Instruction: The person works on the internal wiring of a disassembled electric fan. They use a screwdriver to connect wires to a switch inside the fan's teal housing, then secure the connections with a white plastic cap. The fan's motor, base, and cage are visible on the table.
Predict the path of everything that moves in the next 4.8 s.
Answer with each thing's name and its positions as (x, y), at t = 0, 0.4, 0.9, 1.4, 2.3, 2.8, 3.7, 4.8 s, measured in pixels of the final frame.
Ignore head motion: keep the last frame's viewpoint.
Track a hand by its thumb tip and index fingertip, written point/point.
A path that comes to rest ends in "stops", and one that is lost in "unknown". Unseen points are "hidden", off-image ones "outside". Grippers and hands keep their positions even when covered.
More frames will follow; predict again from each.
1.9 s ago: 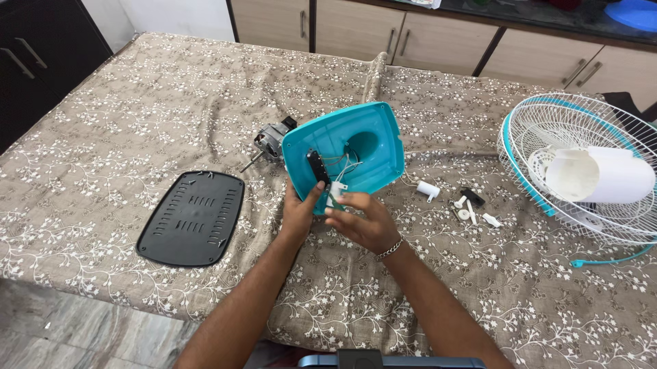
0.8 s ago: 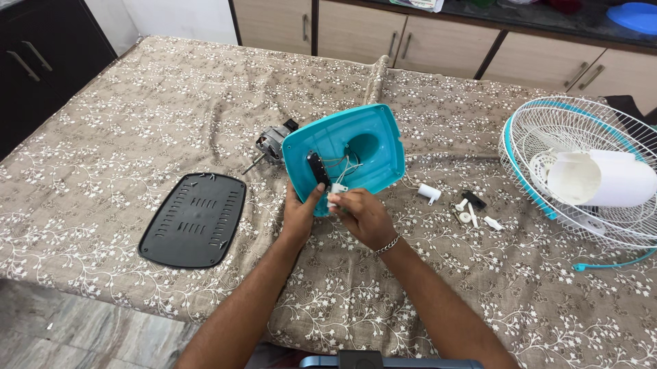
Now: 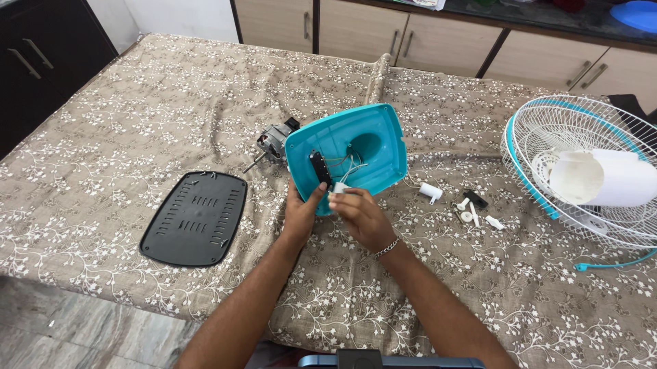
teal fan base housing: (347, 156) (349, 159) (362, 166) (365, 171) (363, 171) (363, 171) (357, 170) (345, 177)
green screwdriver: (367, 192) (379, 187) hidden hidden hidden hidden hidden (289, 196)
white cylindrical capacitor with wires: (340, 189) (339, 195) hidden hidden hidden hidden hidden (345, 201)
left hand: (321, 185)/(311, 170) (318, 183)/(311, 172) (328, 189)/(320, 181) (327, 190)/(320, 180) (327, 187)/(318, 181) (327, 187)/(319, 181) (321, 184)/(309, 177) (254, 203)/(256, 199)
right hand: (337, 213)/(335, 207) (390, 171)/(384, 165) (337, 196)/(347, 200) (335, 200)/(344, 201) (333, 201)/(343, 200) (334, 202)/(342, 200) (334, 203)/(342, 199) (269, 202)/(266, 200)

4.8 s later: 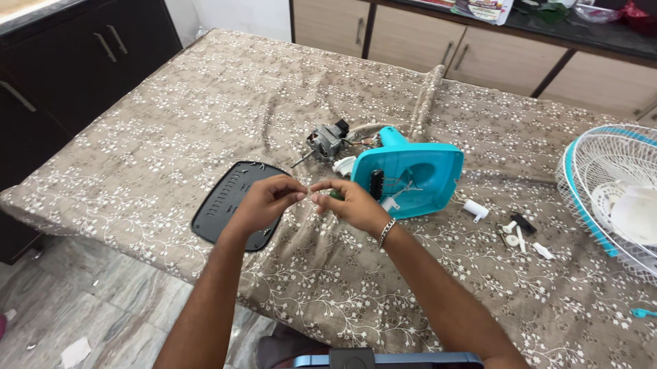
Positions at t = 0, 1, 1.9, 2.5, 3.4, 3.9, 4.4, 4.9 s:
teal fan base housing: (408, 180) (408, 180) (403, 180) (384, 176) stops
green screwdriver: (335, 195) (367, 205) hidden hidden hidden hidden (449, 226) (449, 226)
white cylindrical capacitor with wires: (389, 205) hidden (378, 207) (384, 219) (391, 235) (397, 229) (402, 229) (407, 229)
left hand: (301, 198)/(302, 194) (265, 218)/(265, 212) (353, 207)/(345, 181) (336, 187)/(321, 164) (395, 220)/(386, 220) (399, 210)/(383, 213) (392, 230)/(391, 200) (383, 203)/(385, 191)
right hand: (317, 198)/(312, 196) (349, 210)/(350, 208) (379, 203)/(407, 199) (378, 205)/(403, 198) (446, 213)/(445, 197) (408, 205)/(414, 202) (395, 208)/(389, 196) (407, 200)/(396, 205)

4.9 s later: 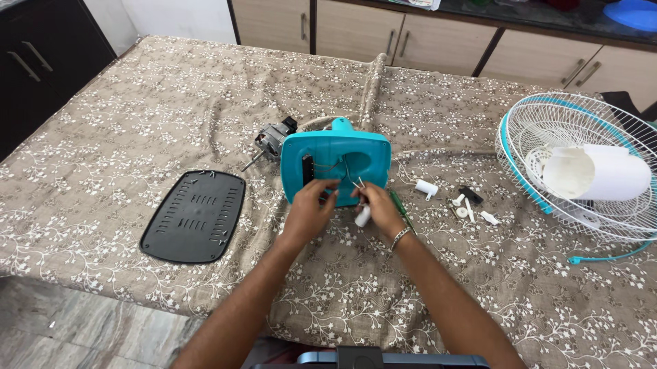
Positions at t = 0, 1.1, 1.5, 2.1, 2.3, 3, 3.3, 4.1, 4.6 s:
left hand: (337, 193)/(338, 181) (335, 186)/(333, 181) (334, 189)/(333, 183) (332, 187)/(331, 182) (334, 188)/(333, 183) (331, 184)/(333, 189) (326, 180)/(327, 183) (340, 194)/(339, 176) (339, 185)/(338, 179)
right hand: (363, 187)/(353, 194) (341, 186)/(337, 174) (342, 187)/(339, 180) (341, 188)/(343, 181) (342, 186)/(343, 181) (346, 191)/(341, 182) (346, 186)/(342, 181) stops

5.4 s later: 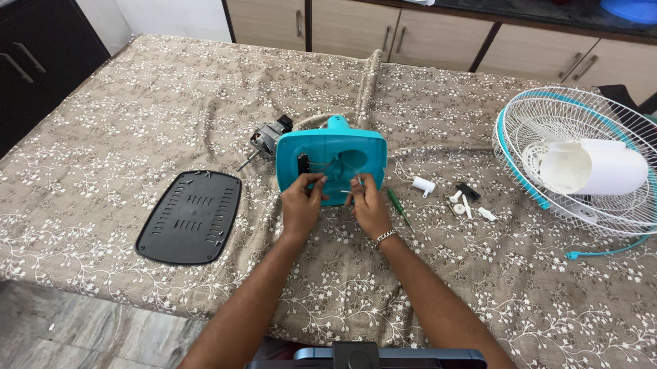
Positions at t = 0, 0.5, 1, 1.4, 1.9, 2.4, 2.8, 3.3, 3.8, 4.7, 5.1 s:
left hand: (323, 180)/(321, 177) (337, 185)/(351, 167) (336, 181)/(336, 176) (335, 180)/(334, 173) (329, 182)/(327, 177) (345, 199)/(350, 185) (357, 205)/(358, 198) (353, 207)/(353, 201) (347, 206)/(351, 187) (346, 205)/(350, 199) (347, 208)/(355, 196)
right hand: (353, 180)/(351, 181) (348, 187)/(345, 189) (352, 188)/(352, 193) (354, 183)/(348, 183) (351, 184)/(346, 182) (357, 195)/(357, 189) (367, 202)/(365, 201) (364, 204)/(364, 204) (366, 204)/(364, 204) (361, 206)/(363, 201) (361, 210)/(364, 204)

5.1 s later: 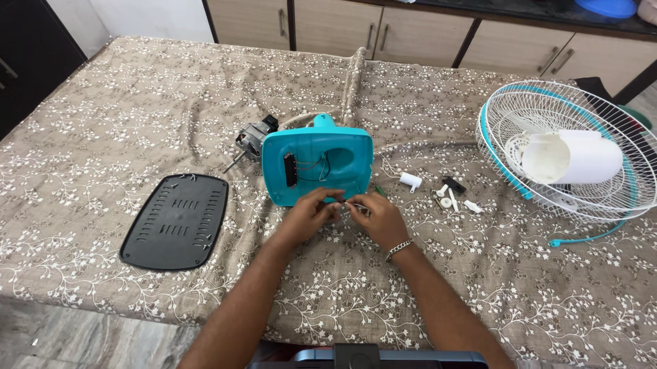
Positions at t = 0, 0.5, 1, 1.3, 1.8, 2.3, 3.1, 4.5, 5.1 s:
green screwdriver: (380, 191) (380, 191) (380, 191) hidden hidden hidden (400, 175) (365, 188) (363, 191)
white cylindrical capacitor with wires: hidden hidden hidden hidden hidden hidden (394, 214) (328, 219) (322, 222)
left hand: (336, 207)/(343, 196) (340, 207)/(336, 209) (326, 195)/(324, 197) (293, 179)/(286, 178) (288, 172)/(282, 165) (289, 171)/(283, 168) (359, 227)/(359, 217) (341, 195)/(344, 188) (338, 198)/(336, 193)
right hand: (350, 209)/(352, 202) (347, 211)/(348, 203) (350, 208)/(348, 208) (360, 205)/(367, 203) (353, 204)/(360, 199) (356, 197)/(366, 202) (398, 181)/(400, 187) (350, 195)/(346, 183) (347, 194)/(344, 191)

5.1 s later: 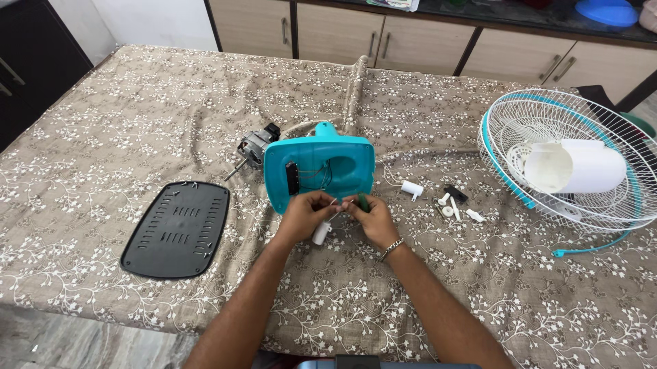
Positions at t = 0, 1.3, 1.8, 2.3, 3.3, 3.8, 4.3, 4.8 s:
green screwdriver: (362, 202) (388, 195) (367, 213) (364, 217) (362, 220) (377, 200) (353, 201) (341, 206)
right hand: (346, 204)/(343, 201) (404, 182)/(380, 192) (353, 207)/(358, 208) (350, 207)/(356, 209) (349, 209)/(353, 210) (367, 199)/(370, 188) (351, 206)/(344, 203) (345, 211)/(337, 218)

